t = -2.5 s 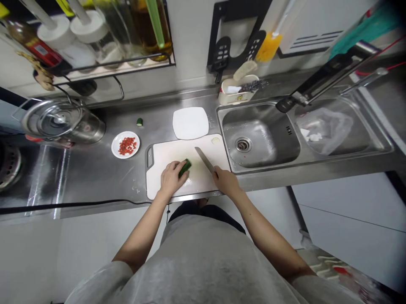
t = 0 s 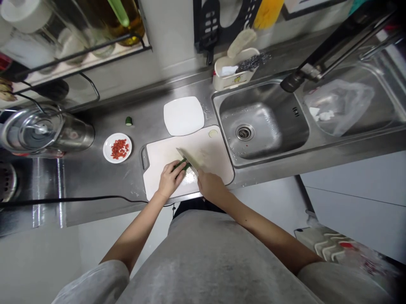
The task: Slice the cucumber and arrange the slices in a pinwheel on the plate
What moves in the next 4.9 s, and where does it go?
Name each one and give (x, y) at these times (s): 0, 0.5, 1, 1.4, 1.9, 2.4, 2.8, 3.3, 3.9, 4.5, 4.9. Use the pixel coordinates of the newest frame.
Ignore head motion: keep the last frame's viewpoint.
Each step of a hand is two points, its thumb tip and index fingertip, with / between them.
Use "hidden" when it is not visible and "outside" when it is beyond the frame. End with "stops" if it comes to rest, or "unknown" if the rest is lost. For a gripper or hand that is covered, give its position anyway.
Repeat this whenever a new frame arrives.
kitchen knife with black handle: (192, 163) (191, 161) (189, 162) (191, 162) (191, 163) (192, 165) (192, 166) (207, 170) (209, 172) (206, 167) (207, 165)
thin cucumber slice: hidden hidden hidden hidden hidden hidden hidden (195, 165) (194, 168) (164, 151) (163, 148)
left hand: (183, 172)/(186, 163) (183, 171)/(185, 163) (183, 171)/(185, 164) (183, 171)/(185, 163) (183, 171)/(186, 163) (183, 171)/(185, 163) (183, 171)/(185, 163) (182, 161)/(181, 154) (193, 166)/(193, 163) (163, 150)/(164, 148) (161, 148)/(162, 145)
right hand: (200, 179)/(200, 177) (201, 179)/(196, 176) (201, 180)/(197, 177) (200, 180)/(197, 178) (201, 180)/(198, 178) (201, 180)/(199, 179) (201, 179)/(200, 179) (219, 177)/(214, 166) (219, 178)/(214, 167) (220, 175)/(216, 165) (220, 173)/(216, 164)

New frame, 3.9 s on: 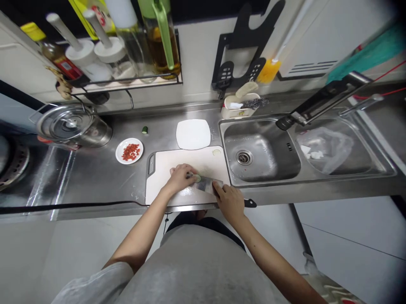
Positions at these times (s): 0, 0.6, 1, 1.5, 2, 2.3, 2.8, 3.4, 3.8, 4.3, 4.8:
kitchen knife with black handle: (209, 186) (207, 181) (208, 179) (208, 174) (195, 176) (194, 177) (194, 176) (196, 179) stops
thin cucumber slice: (197, 178) (171, 160) stops
left hand: (196, 177)/(196, 174) (171, 159)/(172, 158) (168, 157)/(170, 155) (180, 173)/(182, 169) (185, 180)/(189, 174) stops
right hand: (218, 193)/(214, 182) (219, 190)/(216, 180) (219, 189)/(216, 180) (216, 186)/(215, 184) (202, 189)/(202, 185) (202, 190)/(201, 187) (202, 191)/(201, 189) (204, 193)/(202, 191) stops

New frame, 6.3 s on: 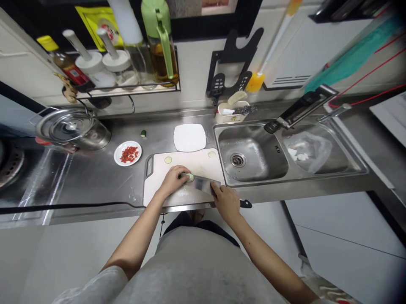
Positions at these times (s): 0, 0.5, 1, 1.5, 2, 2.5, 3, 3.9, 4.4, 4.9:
kitchen knife with black handle: (208, 186) (209, 183) (209, 181) (210, 180) (208, 181) (193, 180) (188, 180) stops
thin cucumber slice: (190, 177) (174, 163) (172, 160) stops
left hand: (188, 176)/(190, 174) (171, 161)/(171, 160) (169, 158)/(170, 157) (187, 187)/(183, 174) (181, 183)/(181, 174) (178, 180)/(183, 175) stops
right hand: (215, 193)/(212, 183) (220, 193)/(218, 182) (220, 191)/(218, 181) (220, 191)/(219, 181) (218, 191)/(217, 183) (202, 192)/(201, 188) (200, 196)/(197, 193) (198, 194)/(195, 192) stops

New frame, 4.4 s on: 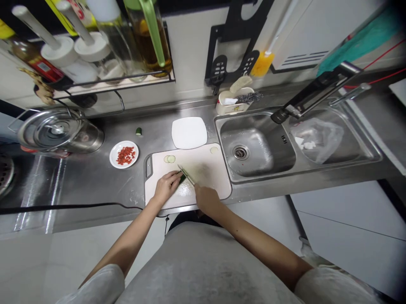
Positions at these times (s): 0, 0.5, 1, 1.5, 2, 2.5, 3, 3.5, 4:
green cucumber: (178, 178) (178, 178) (178, 179) (176, 184) (167, 196) stops
kitchen knife with black handle: (189, 177) (190, 179) (190, 178) (194, 183) (210, 181) (216, 181) (214, 180) (215, 179) (212, 179)
thin cucumber slice: hidden hidden hidden hidden (190, 171) (192, 171) (175, 161) stops
left hand: (179, 179)/(183, 174) (179, 179)/(183, 174) (179, 178)/(183, 174) (179, 179)/(180, 172) (183, 166)/(184, 163) (187, 169)/(191, 166) (169, 159)/(171, 156) (170, 155)/(173, 155) (169, 161)/(171, 160)
right hand: (201, 194)/(197, 191) (201, 194)/(198, 192) (200, 193)/(197, 189) (204, 194)/(202, 189) (220, 192)/(218, 183) (224, 195)/(222, 188) (222, 193)/(220, 187) (222, 192)/(220, 186) (219, 190)/(219, 186)

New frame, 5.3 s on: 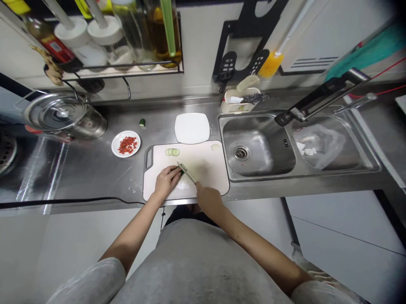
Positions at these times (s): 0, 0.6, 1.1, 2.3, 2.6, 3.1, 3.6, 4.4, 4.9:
green cucumber: (176, 172) (178, 170) (178, 169) (177, 172) (174, 177) (144, 189) stops
kitchen knife with black handle: (190, 176) (189, 173) (189, 174) (191, 173) (195, 172) (203, 179) (209, 179) (211, 175) (210, 174)
thin cucumber slice: hidden hidden hidden hidden (187, 166) (191, 170) (192, 166) (180, 153) (178, 153)
left hand: (178, 173)/(181, 168) (179, 173)/(182, 169) (179, 174)/(182, 168) (179, 173)/(182, 168) (179, 174)/(179, 167) (189, 170)/(190, 164) (188, 163)/(191, 164) (177, 150)/(176, 152) (174, 151)/(174, 153)
right hand: (202, 191)/(198, 186) (198, 189)/(196, 185) (197, 189)/(196, 185) (198, 186)/(197, 184) (202, 183)/(202, 178) (210, 192)/(208, 179) (221, 193)/(219, 181) (221, 188)/(221, 179) (220, 187)/(219, 180)

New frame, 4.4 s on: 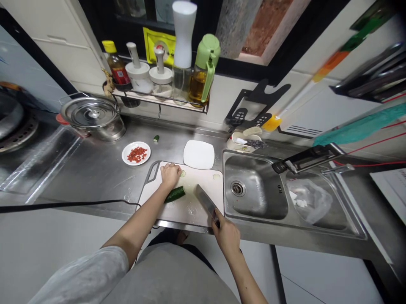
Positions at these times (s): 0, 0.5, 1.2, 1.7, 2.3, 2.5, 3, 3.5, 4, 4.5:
green cucumber: (174, 194) (174, 194) (185, 198) (190, 196) (192, 194) (192, 193) stops
kitchen knife with black handle: (207, 203) (206, 202) (189, 199) (187, 199) (186, 198) stops
left hand: (181, 170)/(179, 172) (179, 171)/(178, 172) (180, 194)/(183, 191) stops
right hand: (215, 219)/(216, 210) (214, 218)/(214, 210) (197, 214)/(196, 210) (195, 218)/(193, 214) (193, 218)/(192, 211) (194, 218)/(192, 214) (194, 217)/(192, 214) (195, 217)/(192, 213) (194, 216)/(191, 212) (194, 213)/(191, 210)

